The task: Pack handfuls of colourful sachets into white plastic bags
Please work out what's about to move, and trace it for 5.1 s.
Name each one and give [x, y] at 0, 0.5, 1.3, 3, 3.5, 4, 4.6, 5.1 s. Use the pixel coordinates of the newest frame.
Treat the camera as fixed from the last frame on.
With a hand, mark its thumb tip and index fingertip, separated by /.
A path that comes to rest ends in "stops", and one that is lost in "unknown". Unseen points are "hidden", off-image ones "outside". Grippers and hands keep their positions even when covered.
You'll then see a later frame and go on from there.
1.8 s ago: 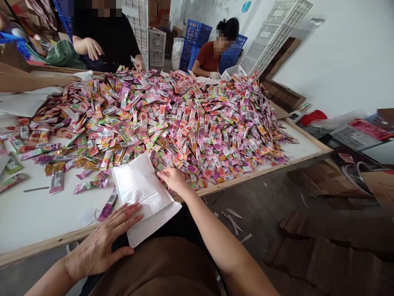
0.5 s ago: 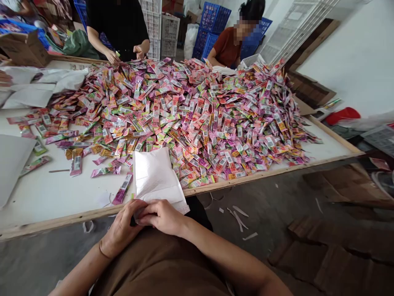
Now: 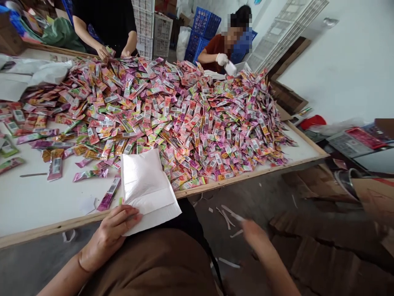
white padded mailer bag: [147, 191] [143, 181] [144, 188] hidden [20, 94] [18, 91] [21, 99] [21, 99]
left hand: [124, 222]/[143, 215] [129, 212]/[133, 206] [125, 208]/[116, 218] unknown
right hand: [227, 213]/[228, 221] [164, 207]/[163, 195] [169, 196]/[177, 206] unknown

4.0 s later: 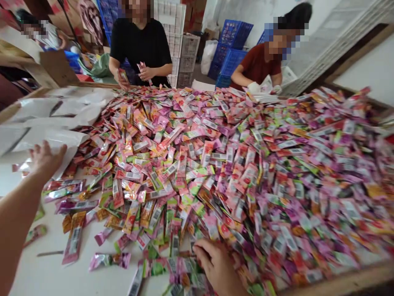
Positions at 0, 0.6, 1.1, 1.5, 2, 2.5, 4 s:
bunch of colourful sachets: hidden hidden [149, 264] [138, 266] [136, 256] [120, 281] hidden
left hand: [71, 144]/[51, 141] [158, 264]/[160, 259] [144, 266]/[142, 268] [148, 273]/[137, 262] [150, 252]/[135, 260] [132, 282]/[127, 267] unknown
right hand: [198, 246]/[196, 257] [195, 254]/[192, 259] [220, 283]/[222, 287] [189, 251]/[191, 246] [183, 233]/[183, 232] [164, 288]/[162, 284] outside

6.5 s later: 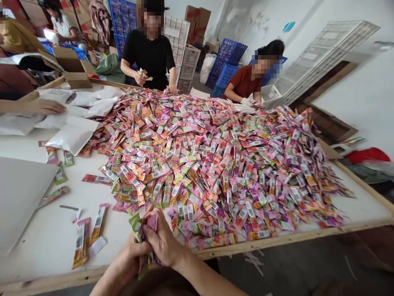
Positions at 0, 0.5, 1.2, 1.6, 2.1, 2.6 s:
bunch of colourful sachets: [145, 234] [109, 239] [44, 262] [43, 262] [45, 262] [47, 263]
left hand: [155, 244]/[157, 224] [126, 233]/[120, 229] [57, 251]/[56, 245] [53, 256]/[55, 248] unknown
right hand: [146, 226]/[144, 222] [139, 197]/[138, 200] [157, 226]/[156, 228] [152, 172]/[144, 166] [157, 166]/[156, 165] [152, 178]/[157, 178]

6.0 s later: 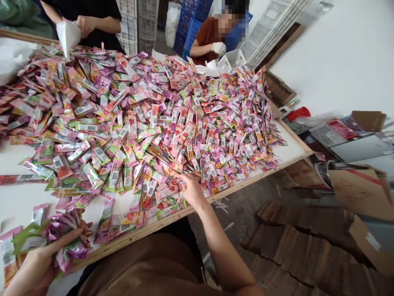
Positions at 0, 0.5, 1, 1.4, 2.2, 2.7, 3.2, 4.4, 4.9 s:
bunch of colourful sachets: hidden hidden hidden [53, 235] [52, 235] [79, 227] [74, 237] [104, 218] [117, 203]
right hand: [181, 185]/[173, 178] [161, 186]/[160, 188] [177, 185]/[174, 183] [157, 205]/[156, 207] [148, 189]/[144, 190] [149, 215]/[145, 211] [139, 203]/[142, 207] [82, 241]/[92, 210] unknown

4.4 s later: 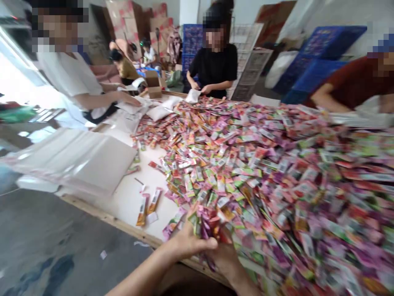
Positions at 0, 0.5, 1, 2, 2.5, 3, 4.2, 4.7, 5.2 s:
bunch of colourful sachets: [206, 230] [226, 227] [250, 223] [197, 224] hidden hidden hidden hidden hidden
white padded mailer bag: [106, 164] [110, 160] [185, 221] [188, 213] [228, 187] [220, 191] [220, 229] [224, 258] [235, 285]
left hand: [219, 247]/[209, 206] [97, 180]/[108, 178] [200, 227]/[199, 228] [199, 219]/[201, 223] [210, 220]/[206, 200] [206, 224]/[199, 195] [208, 268]/[201, 215] outside/[205, 238] [198, 264]/[190, 273]

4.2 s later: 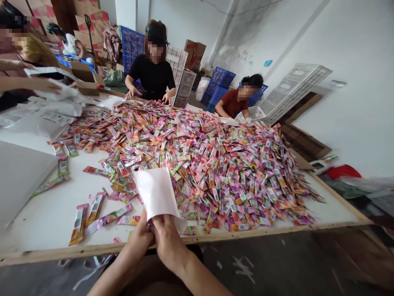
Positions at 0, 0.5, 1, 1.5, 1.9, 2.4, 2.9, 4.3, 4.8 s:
white padded mailer bag: [158, 196] [160, 212] [164, 225] [167, 224] [166, 218] [171, 239] [164, 228] [91, 143] [90, 125]
left hand: [156, 237]/[150, 201] [163, 259]/[155, 219] [148, 239]/[141, 252] [147, 244]/[165, 239] [151, 256]/[158, 230] [141, 273]/[166, 265] [142, 265]/[146, 259] [93, 161]/[85, 161] [91, 129]/[91, 131]

